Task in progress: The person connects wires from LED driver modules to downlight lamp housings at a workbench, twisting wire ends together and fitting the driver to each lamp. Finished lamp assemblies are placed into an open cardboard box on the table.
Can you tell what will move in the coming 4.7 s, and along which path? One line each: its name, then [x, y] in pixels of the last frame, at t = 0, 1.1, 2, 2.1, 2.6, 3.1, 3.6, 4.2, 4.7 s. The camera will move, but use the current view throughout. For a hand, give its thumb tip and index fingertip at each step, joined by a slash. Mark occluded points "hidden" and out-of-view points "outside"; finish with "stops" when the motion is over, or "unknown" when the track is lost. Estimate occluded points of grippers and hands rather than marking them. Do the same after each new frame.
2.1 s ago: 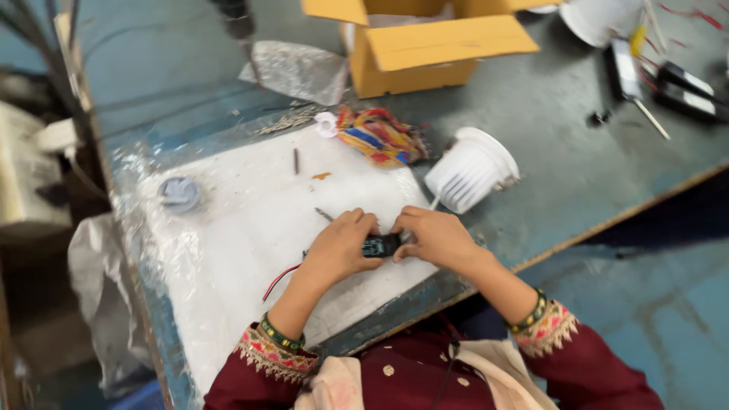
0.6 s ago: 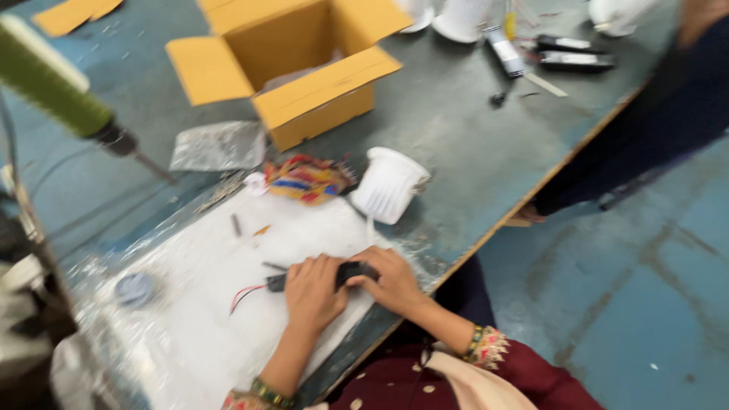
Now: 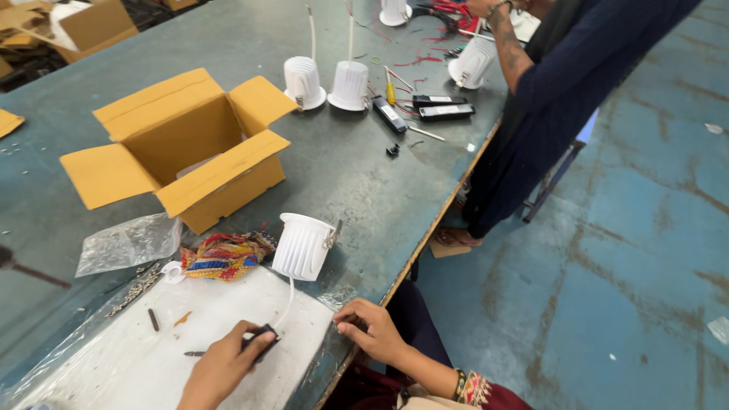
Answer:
white ribbed downlight housing: [303, 246] [303, 246] [303, 246] [303, 246] [303, 246] [307, 224] [180, 300] [158, 313] [232, 9]
black LED driver module: [248, 346] hidden hidden hidden [204, 370] [204, 370] [204, 370] [160, 408] [312, 147]
white ribbed downlight housing: [349, 87] [349, 87] [384, 177] [390, 201] [382, 213] [389, 212] [392, 211] [388, 217] [380, 237]
right hand: [339, 327]/[338, 320] [345, 96]/[370, 78] [384, 175]/[409, 144] [388, 199]/[414, 168] [371, 234]/[386, 192] [374, 236]/[387, 203] [378, 232]/[397, 192] [373, 246]/[384, 217] [365, 271]/[366, 255]

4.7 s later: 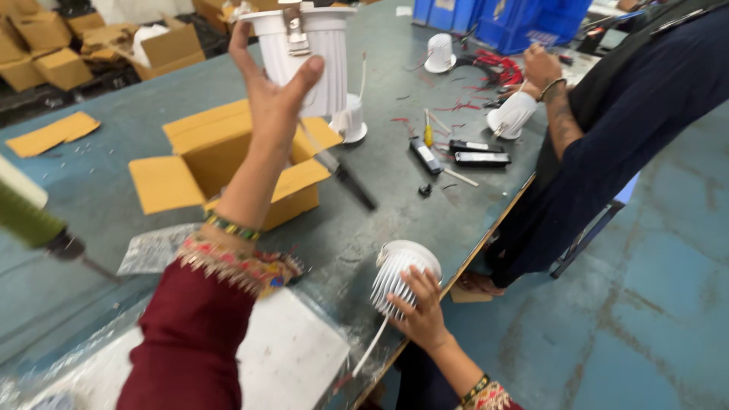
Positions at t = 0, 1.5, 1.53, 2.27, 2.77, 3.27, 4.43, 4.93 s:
white ribbed downlight housing: [302, 59] [329, 174] stops
white ribbed downlight housing: [404, 278] [390, 273] [390, 270] [356, 268] stops
black LED driver module: [476, 147] [476, 147] [476, 147] [476, 147] [476, 147] [472, 133] hidden hidden
black LED driver module: [482, 159] [482, 159] [482, 159] [482, 159] [482, 159] [471, 145] [305, 387] [256, 385]
left hand: [323, 59]/[240, 8] [280, 335]/[288, 314] [271, 336]/[279, 316] [306, 335]/[301, 325] unknown
right hand: [384, 310]/[389, 295] [367, 305]/[364, 291] [365, 301]/[364, 285] [411, 253]/[415, 245] [488, 164]/[490, 127] [468, 156]/[484, 125] [262, 385]/[261, 394] [406, 158]/[429, 140]

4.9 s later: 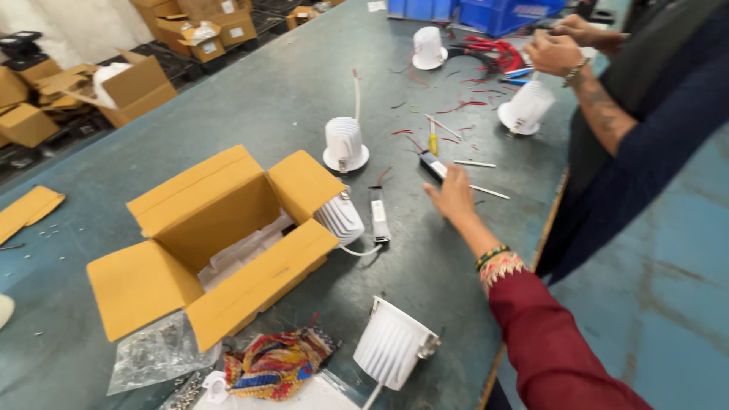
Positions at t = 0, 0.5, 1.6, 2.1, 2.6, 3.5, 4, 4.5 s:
black LED driver module: [439, 171] [439, 150] outside outside outside stops
right hand: [420, 179]/[442, 154] [447, 138]/[440, 144] outside/[343, 401] outside outside outside outside outside

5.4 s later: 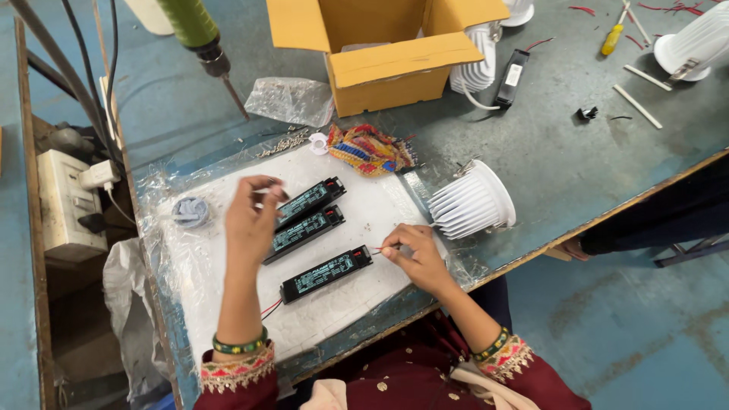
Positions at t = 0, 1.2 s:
black LED driver module: [326, 273] [320, 251]
left hand: [280, 189]/[278, 185] [357, 256]/[351, 247]

